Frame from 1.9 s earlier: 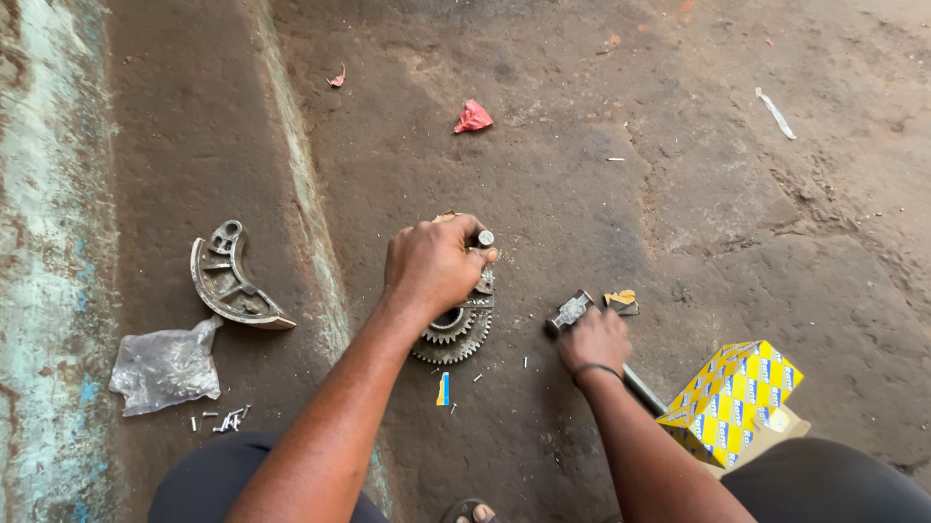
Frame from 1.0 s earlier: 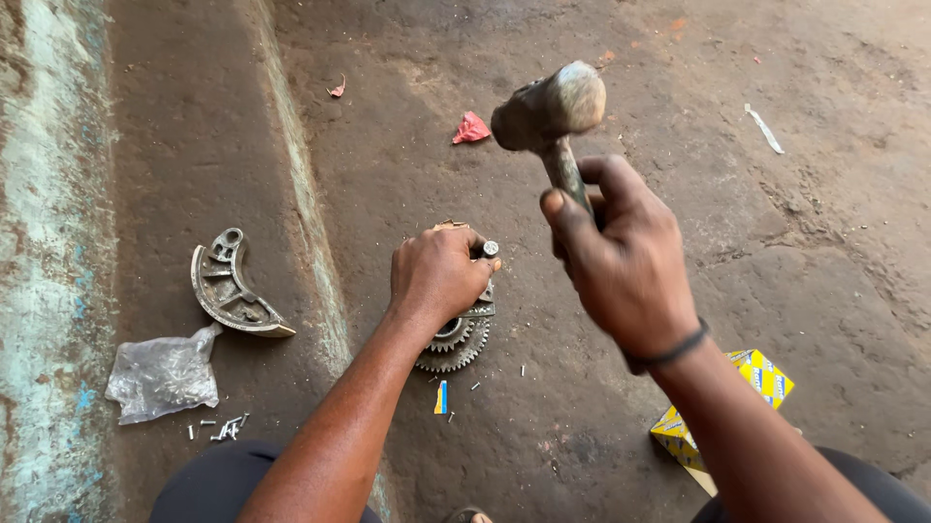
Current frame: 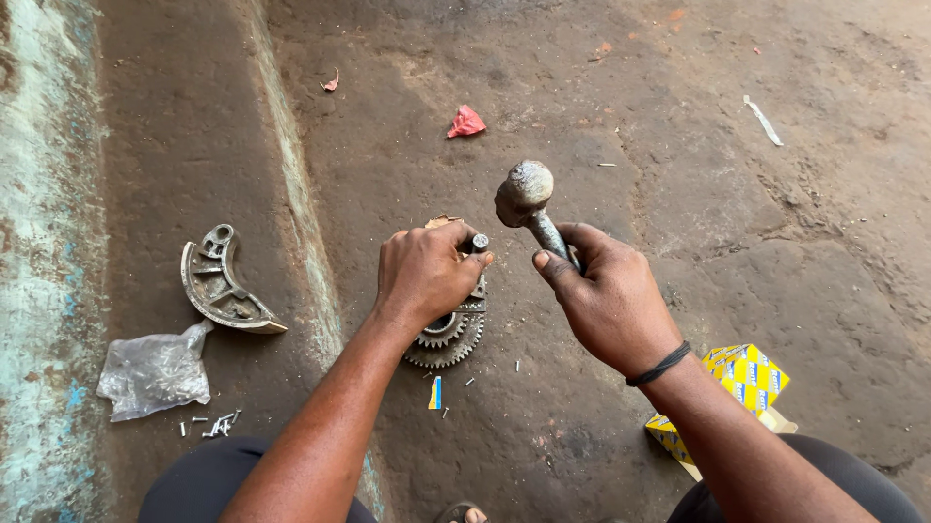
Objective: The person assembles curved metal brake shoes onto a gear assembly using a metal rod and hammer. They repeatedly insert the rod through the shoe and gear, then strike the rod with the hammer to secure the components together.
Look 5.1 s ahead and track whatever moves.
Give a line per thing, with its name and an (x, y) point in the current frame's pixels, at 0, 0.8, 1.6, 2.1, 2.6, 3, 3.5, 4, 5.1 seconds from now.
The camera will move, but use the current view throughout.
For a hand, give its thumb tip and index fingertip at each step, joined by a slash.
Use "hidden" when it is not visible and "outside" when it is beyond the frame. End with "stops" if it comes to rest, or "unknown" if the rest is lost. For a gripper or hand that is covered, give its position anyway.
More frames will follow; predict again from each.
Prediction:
steel hammer: (543, 228) (619, 121) (614, 161) (573, 187) (531, 228) (605, 154) (552, 272) (587, 362) (587, 362)
metal punch rod: (479, 244) (485, 245) (484, 248) (473, 242) (478, 250) (481, 250) (470, 241) (430, 236) (374, 251)
curved metal brake shoe: (471, 295) (472, 297) (472, 297) (471, 295) (472, 298) (472, 299) (473, 291) (452, 295) (424, 291)
left hand: (489, 255)/(474, 245) (493, 257)/(481, 245) (493, 257)/(477, 248) (482, 255)/(467, 242) (489, 260)/(474, 251) (491, 259)/(475, 251) (485, 249)/(462, 245) (445, 235)/(431, 231) (341, 223)/(346, 235)
right hand: (542, 258)/(553, 240) (608, 195)/(620, 116) (558, 214)/(562, 143) (576, 225)/(590, 167) (538, 266)/(545, 210) (591, 228)/(600, 152) (558, 294)/(560, 263) (531, 354)/(539, 338) (493, 273)/(486, 252)

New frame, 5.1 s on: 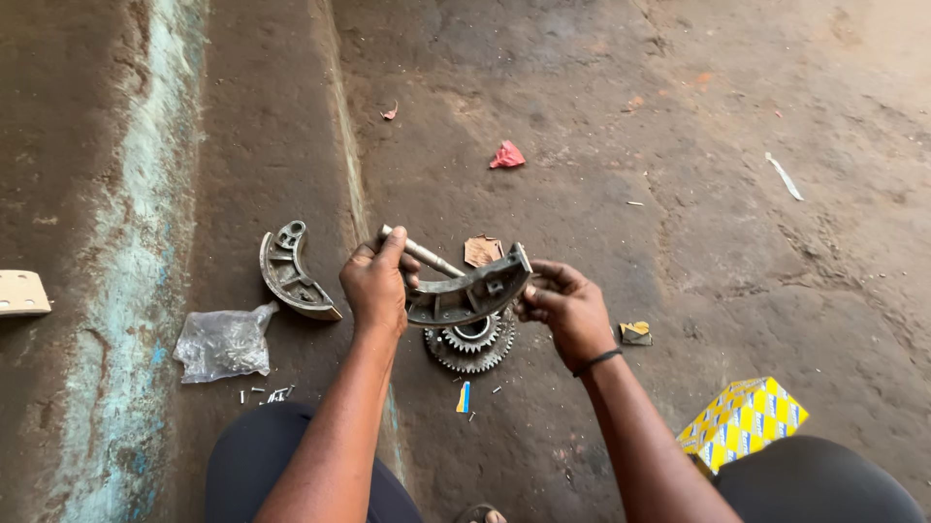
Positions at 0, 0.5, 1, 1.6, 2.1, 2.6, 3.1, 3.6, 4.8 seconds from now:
metal punch rod: (425, 256) (429, 250) (428, 249) (426, 248) (431, 250) (426, 248) (424, 246) (450, 238) (488, 232)
curved metal brake shoe: (465, 296) (474, 296) (475, 293) (474, 295) (474, 295) (473, 291) (473, 285) (483, 284) (497, 284)
left hand: (399, 228)/(402, 240) (408, 223)/(410, 239) (407, 220)/(409, 237) (405, 221)/(408, 235) (407, 224)/(410, 236) (406, 221)/(408, 237) (410, 222)/(406, 237) (465, 234)/(453, 235) (501, 231)/(484, 229)
right hand: (530, 286)/(524, 267) (548, 272)/(542, 268) (547, 283)/(543, 281) (544, 281)/(539, 278) (550, 275)/(540, 267) (546, 274)/(538, 269) (539, 279)/(530, 270) (520, 289)/(513, 285) (513, 288)/(510, 286)

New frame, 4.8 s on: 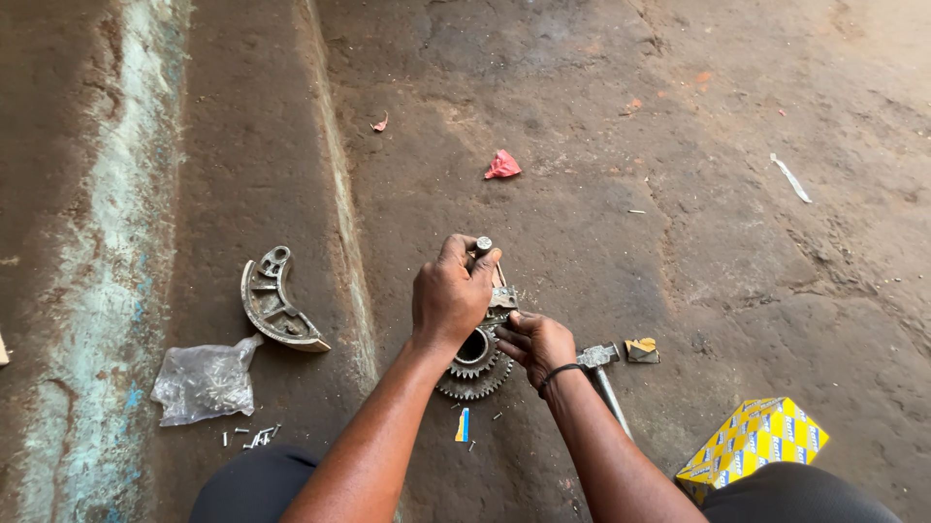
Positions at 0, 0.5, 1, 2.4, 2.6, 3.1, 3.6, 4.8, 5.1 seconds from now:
steel hammer: (608, 389) (608, 389) (608, 389) (608, 389) (608, 389) (608, 389) (608, 389) (579, 250) (594, 311)
metal punch rod: (483, 253) (497, 259) (501, 270) (505, 271) (505, 273) (507, 273) (504, 268) (508, 281) (507, 280)
left hand: (496, 252)/(479, 249) (512, 260)/(497, 258) (515, 265)/(499, 253) (516, 265)/(499, 256) (517, 266)/(500, 259) (517, 266)/(501, 257) (516, 258)/(502, 250) (520, 278)/(504, 265) (519, 279)/(505, 267)
right hand: (511, 307)/(508, 304) (511, 309)/(503, 306) (512, 305)/(519, 300) (918, 331)/(911, 252) outside/(929, 230) (904, 282)/(886, 177) (576, 263)/(593, 252) (559, 253)/(572, 256) (569, 311)/(579, 303)

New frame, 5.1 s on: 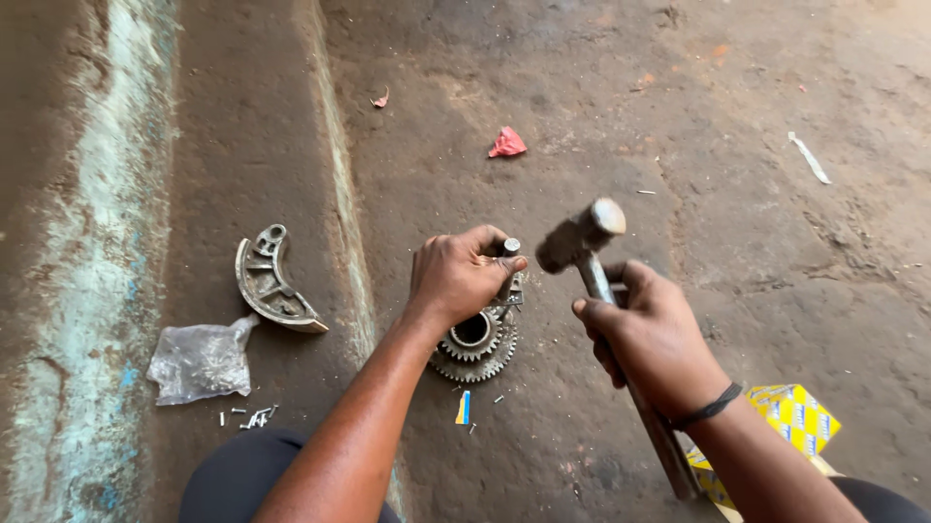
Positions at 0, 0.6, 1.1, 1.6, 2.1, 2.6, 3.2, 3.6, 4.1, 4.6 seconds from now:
steel hammer: (599, 291) (598, 279) (594, 273) (606, 264) (594, 278) (573, 294) (587, 291) (637, 243) (589, 277) (739, 220)
metal punch rod: (509, 261) (511, 269) (524, 259) (526, 262) (525, 274) (519, 287) (525, 266) stops
left hand: (522, 261)/(507, 248) (524, 270)/(509, 259) (546, 261)/(525, 248) (533, 268)/(524, 249) (531, 280)/(526, 256) (527, 281)/(521, 257) (526, 270)/(519, 252) (526, 276)/(518, 259) (526, 286)/(520, 268) (528, 283)/(524, 265)
right hand: (574, 294)/(584, 286) (571, 293)/(581, 277) (570, 287)/(578, 268) (581, 283)/(592, 266) (575, 299)/(588, 273) (560, 305)/(575, 274) (572, 304)/(586, 281) (614, 261)/(633, 215) (579, 298)/(595, 269) (673, 270)/(669, 243)

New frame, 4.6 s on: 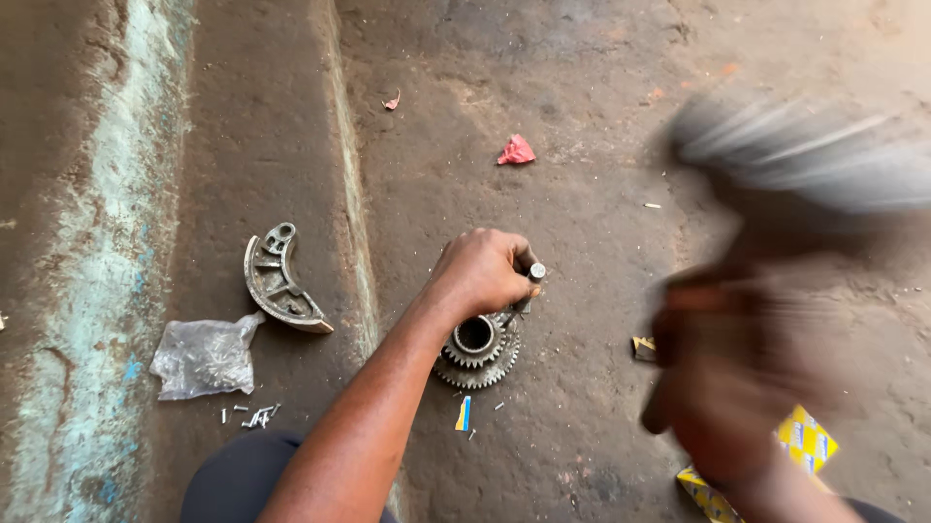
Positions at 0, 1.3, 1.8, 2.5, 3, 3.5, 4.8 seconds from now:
steel hammer: (764, 247) hidden hidden (610, 335) (577, 408) stops
metal punch rod: (532, 280) (528, 280) (524, 288) (520, 267) (498, 235) (448, 237) (459, 239)
curved metal brake shoe: (512, 307) (512, 307) (512, 307) (509, 297) (492, 291) (467, 296) (479, 294)
left hand: (535, 291)/(531, 273) (530, 288)/(527, 267) (534, 293)/(524, 271) (528, 272)/(519, 258) (500, 227)/(490, 218) (428, 229)/(415, 221) (443, 231)/(432, 223)
right hand: (686, 288)/(684, 262) (603, 300)/(613, 260) (574, 311)/(589, 273) (600, 328)/(609, 311) (512, 394)/(519, 387) (519, 356)/(524, 353) (540, 283)/(529, 284)

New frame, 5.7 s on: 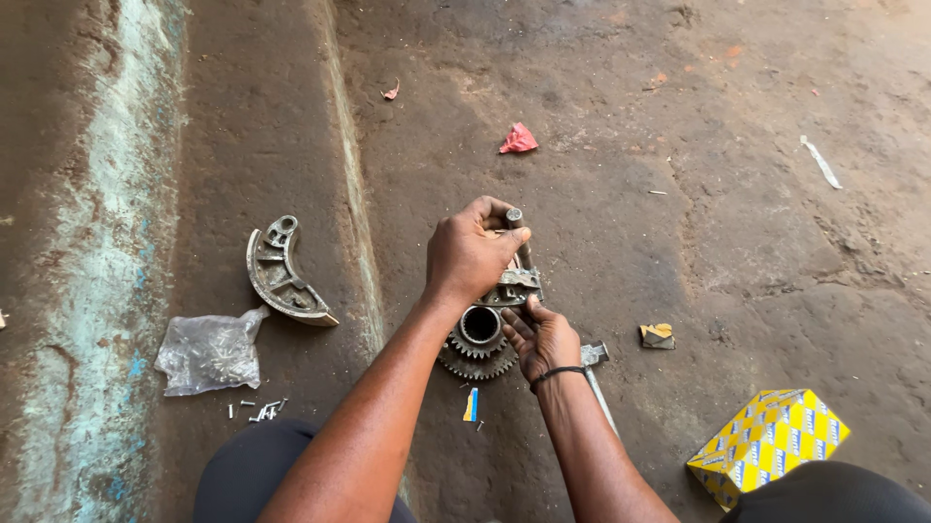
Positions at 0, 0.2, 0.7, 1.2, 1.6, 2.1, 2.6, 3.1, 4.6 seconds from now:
steel hammer: (596, 389) (596, 389) (596, 389) (596, 389) (596, 389) (596, 389) (593, 384) (653, 245) (627, 278)
metal punch rod: (519, 238) (522, 239) (535, 241) (539, 245) (541, 252) (543, 256) (544, 264) (547, 263) (540, 271)
curved metal brake shoe: (505, 286) (509, 285) (518, 286) (519, 289) (521, 292) (524, 292) stops
left hand: (525, 231)/(514, 220) (527, 233)/(516, 222) (542, 237)/(529, 222) (546, 245)/(534, 226) (550, 259)/(541, 242) (546, 266)/(540, 249) (549, 270)/(548, 250) stops
right hand: (531, 284)/(520, 288) (536, 282)/(525, 286) (536, 286)/(522, 288) (534, 284)/(520, 290) (536, 286)/(520, 286) (545, 286)/(538, 290) (582, 380)/(599, 379) (623, 272)/(638, 220) (597, 303)/(607, 255)

